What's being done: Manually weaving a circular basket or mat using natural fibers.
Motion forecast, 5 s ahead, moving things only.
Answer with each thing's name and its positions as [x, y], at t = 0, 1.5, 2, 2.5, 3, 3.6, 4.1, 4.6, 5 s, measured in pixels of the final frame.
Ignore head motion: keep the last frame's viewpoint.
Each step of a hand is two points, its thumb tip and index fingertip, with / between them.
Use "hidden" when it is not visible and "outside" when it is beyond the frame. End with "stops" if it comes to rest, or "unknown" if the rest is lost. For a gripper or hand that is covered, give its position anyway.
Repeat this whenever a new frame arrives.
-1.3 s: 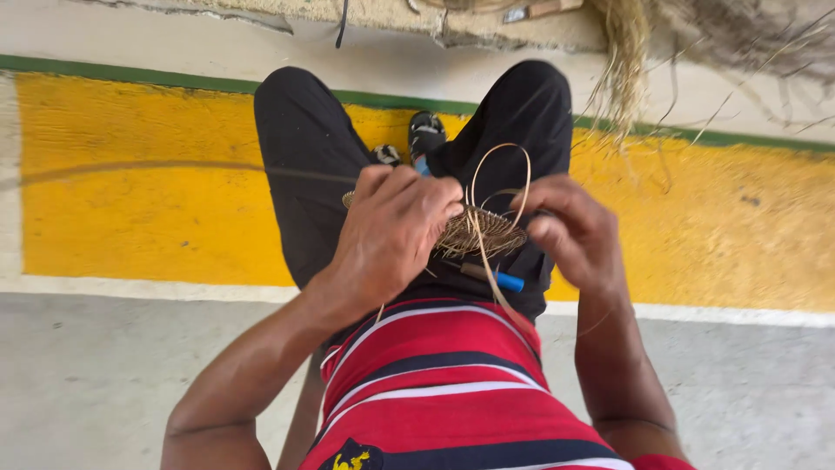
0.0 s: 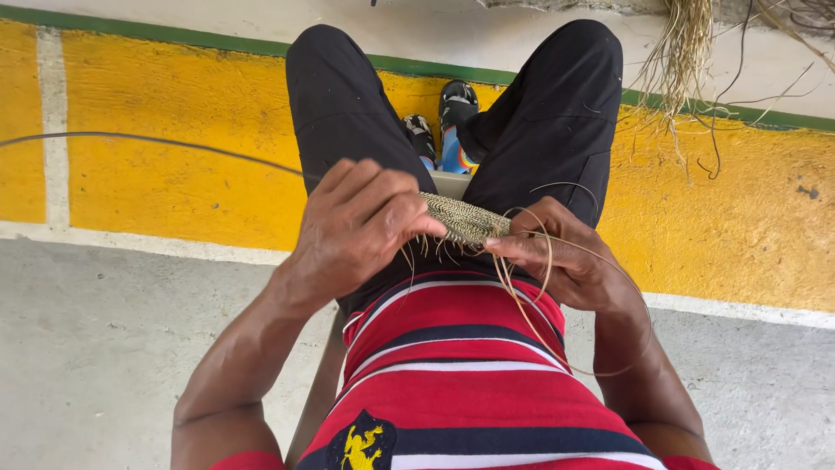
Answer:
round woven fiber mat: [437, 215] [456, 178] [455, 177] [451, 180] [452, 180] [451, 182] [453, 178] [443, 181] [447, 184]
thin pale weaving strand: [532, 242] [589, 110] [567, 18] [538, 89] [535, 179] [558, 104] [516, 193] [574, 141] [572, 6]
left hand: [443, 234]/[420, 211] [487, 146]/[520, 142] [493, 156]/[523, 154] [499, 147]/[524, 141] [494, 142]/[523, 137] [486, 134]/[508, 125] [483, 146]/[514, 137] [486, 147]/[510, 137] [485, 155]/[512, 149]
right hand: [507, 265]/[493, 243] [550, 128]/[549, 139] [565, 10]/[555, 36] [561, 44]/[555, 69] [537, 89]/[530, 110] [664, 5]/[628, 46] [512, 124]/[503, 122] [535, 96]/[524, 118] outside

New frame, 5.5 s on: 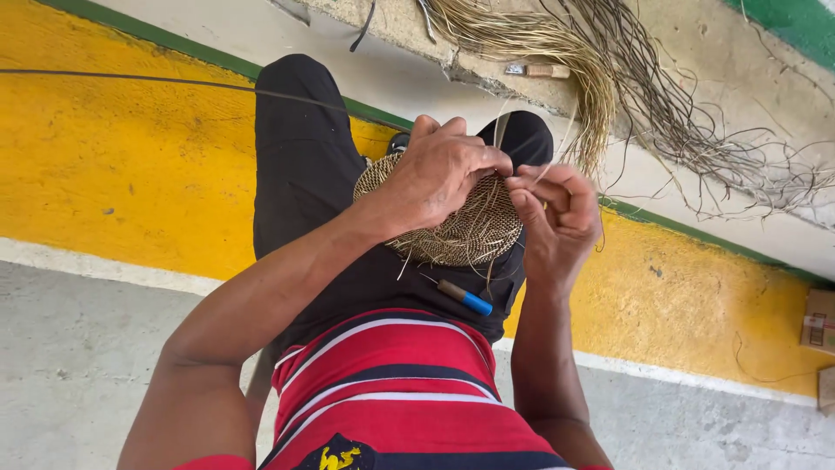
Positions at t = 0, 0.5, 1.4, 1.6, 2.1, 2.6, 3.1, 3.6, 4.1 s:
round woven fiber mat: [440, 213] [445, 212] [446, 214] [450, 215] [465, 219] stops
thin pale weaving strand: [541, 174] [522, 120] [547, 167] [552, 169] [552, 169] [555, 141] [530, 131] [505, 115] [538, 163]
left hand: [485, 176]/[506, 170] [481, 169]/[505, 140] [490, 169]/[501, 165] [488, 170]/[496, 174] [489, 179]/[497, 178] [484, 193]/[512, 190] [486, 190]/[512, 188] [498, 186]/[511, 192] [496, 183]/[514, 182]
right hand: [521, 192]/[551, 173] [526, 190]/[541, 186] [494, 183]/[505, 175] [533, 174]/[533, 158] [518, 171]/[512, 177] [514, 157]/[497, 165] [533, 136]/[505, 129] [560, 22]/[547, 59] [545, 158]/[529, 143]

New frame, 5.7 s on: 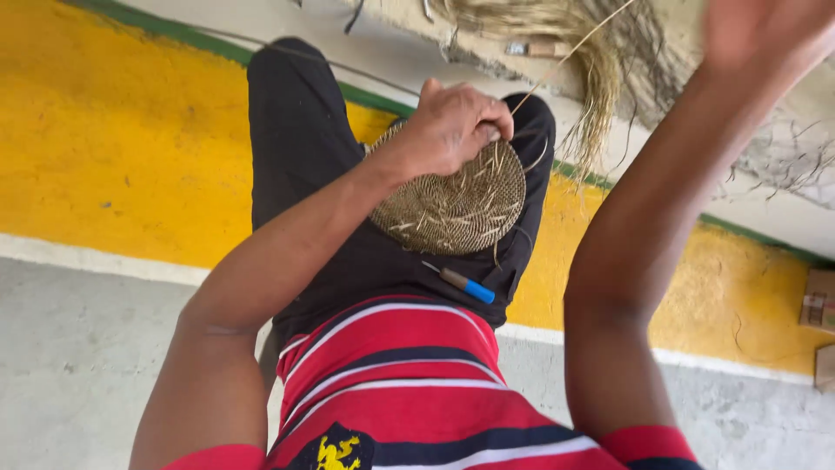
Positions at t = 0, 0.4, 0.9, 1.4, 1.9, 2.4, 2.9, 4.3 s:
round woven fiber mat: [445, 187] [445, 199] [453, 201] [450, 200] [452, 206] [460, 205] [458, 204] [442, 175]
thin pale weaving strand: hidden [522, 79] [526, 91] [525, 93] [541, 158] [543, 165] [575, 105] [582, 121]
left hand: [496, 129]/[506, 138] [486, 148]/[501, 152] [486, 145]/[495, 140] [490, 143]/[494, 142] [490, 152]/[489, 157] [491, 166]/[510, 167] [498, 173]/[515, 173] [507, 134]/[515, 145]

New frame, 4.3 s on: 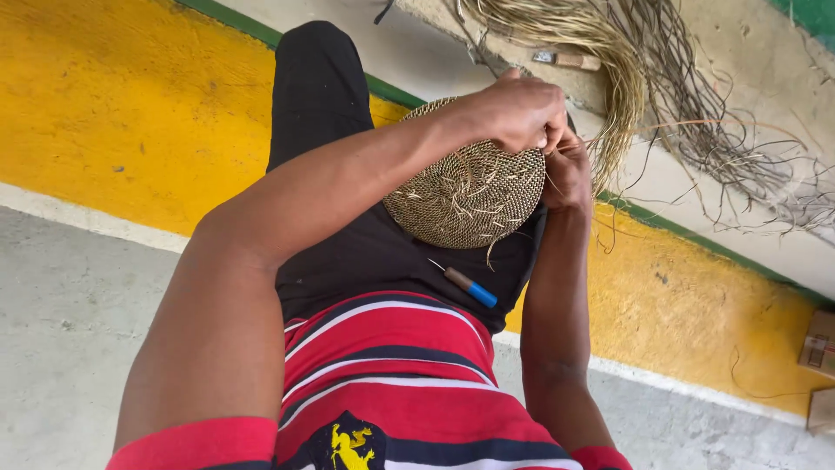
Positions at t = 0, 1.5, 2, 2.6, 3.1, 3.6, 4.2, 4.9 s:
round woven fiber mat: [462, 174] [483, 216] [471, 211] [474, 183] [486, 146] [487, 135] [477, 140] [473, 150]
thin pale weaving strand: [613, 133] [594, 121] [563, 161] [589, 188] [392, 283] [396, 274] [382, 268] [391, 280]
left hand: [534, 139]/[541, 151] [540, 191]/[550, 197] [529, 180]/[541, 186] [520, 133]/[526, 131] [456, 242]/[467, 231] [413, 169]/[403, 139] [412, 130]/[404, 141] [417, 111]/[419, 118]
right hand: [539, 134]/[537, 128] [635, 74]/[613, 89] [593, 127]/[577, 125] [606, 95]/[574, 100] [562, 183]/[542, 155] [558, 182]/[552, 157] [543, 185]/[534, 186] [541, 182]/[537, 182]

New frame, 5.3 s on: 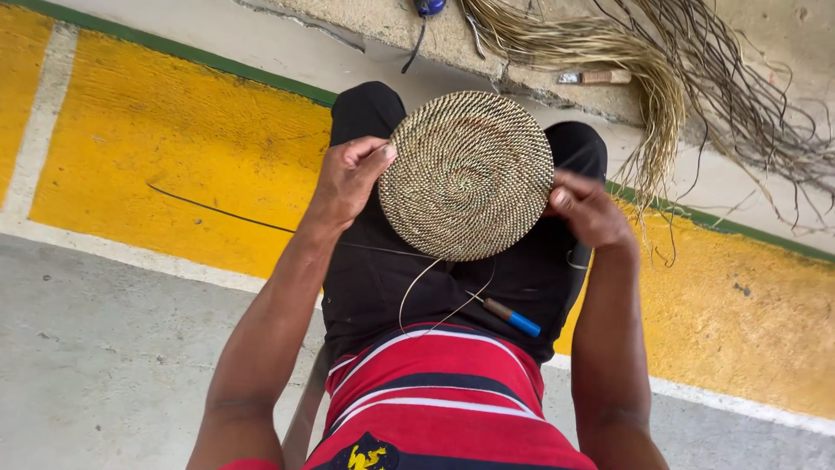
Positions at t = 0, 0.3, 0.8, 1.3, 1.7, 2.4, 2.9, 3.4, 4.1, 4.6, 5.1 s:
round woven fiber mat: [466, 176] [413, 178] [419, 164] [482, 224] [483, 209] [483, 209] [483, 209] [483, 209] [480, 212] [462, 197] [462, 205]
blue and black tape measure: [429, 5] [429, 5] outside [607, 137] [560, 221] [578, 308] [574, 355] [575, 353] [577, 357] [593, 332] [614, 289]
thin pale weaving strand: [402, 307] [366, 308] [371, 288] [381, 299] [362, 286] [362, 286] [362, 286] [362, 286] [365, 292] [318, 265] [322, 258]
left hand: [391, 149]/[398, 149] [346, 146]/[354, 153] [346, 129]/[359, 137] [454, 166]/[456, 151] [529, 205]/[521, 187] [447, 91]/[432, 102] [440, 162]/[439, 155] [437, 158]/[436, 154] [425, 148]/[436, 148] [464, 135]/[486, 121] [451, 148]/[475, 138]
right hand: [556, 188]/[539, 180] [505, 45]/[501, 49] [441, 13]/[452, 3] [581, 146]/[606, 112] [533, 235]/[571, 174] [540, 328]/[555, 284] [542, 368]/[549, 337] [544, 376]/[545, 338] [557, 362]/[560, 339] [569, 340]/[576, 314] [592, 305]/[592, 280]

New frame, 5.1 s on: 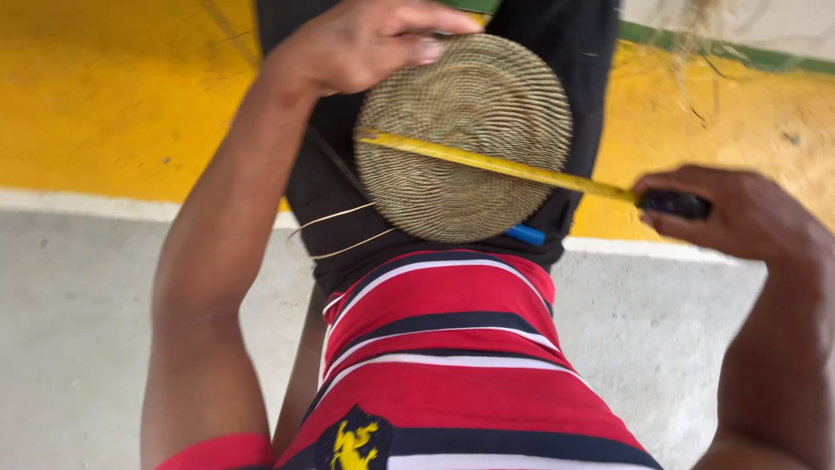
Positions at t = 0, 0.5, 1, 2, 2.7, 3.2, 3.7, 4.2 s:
round woven fiber mat: [463, 138] [479, 137] [470, 136] [418, 30] [425, 27] [428, 39] [409, 42] [377, 41]
blue and black tape measure: [673, 204] [657, 207] [661, 205] [619, 217] [589, 211] [582, 217] [582, 209] [578, 209]
thin pale weaving strand: [307, 232] [316, 227] [314, 229] [384, 237] [425, 227] [428, 226] [415, 230] [398, 228]
left hand: [441, 53]/[472, 29] [437, 58]/[464, 35] [431, 55]/[460, 31] outside [320, 22]/outside [314, 39]/outside [311, 31]/outside [295, 21]/outside
right hand: [643, 224]/[644, 191] [631, 225]/[629, 190] [634, 227]/[633, 193] [586, 219]/[601, 187] [558, 213]/[570, 181] [554, 223]/[564, 188] [555, 216]/[563, 182] [549, 215]/[560, 183]

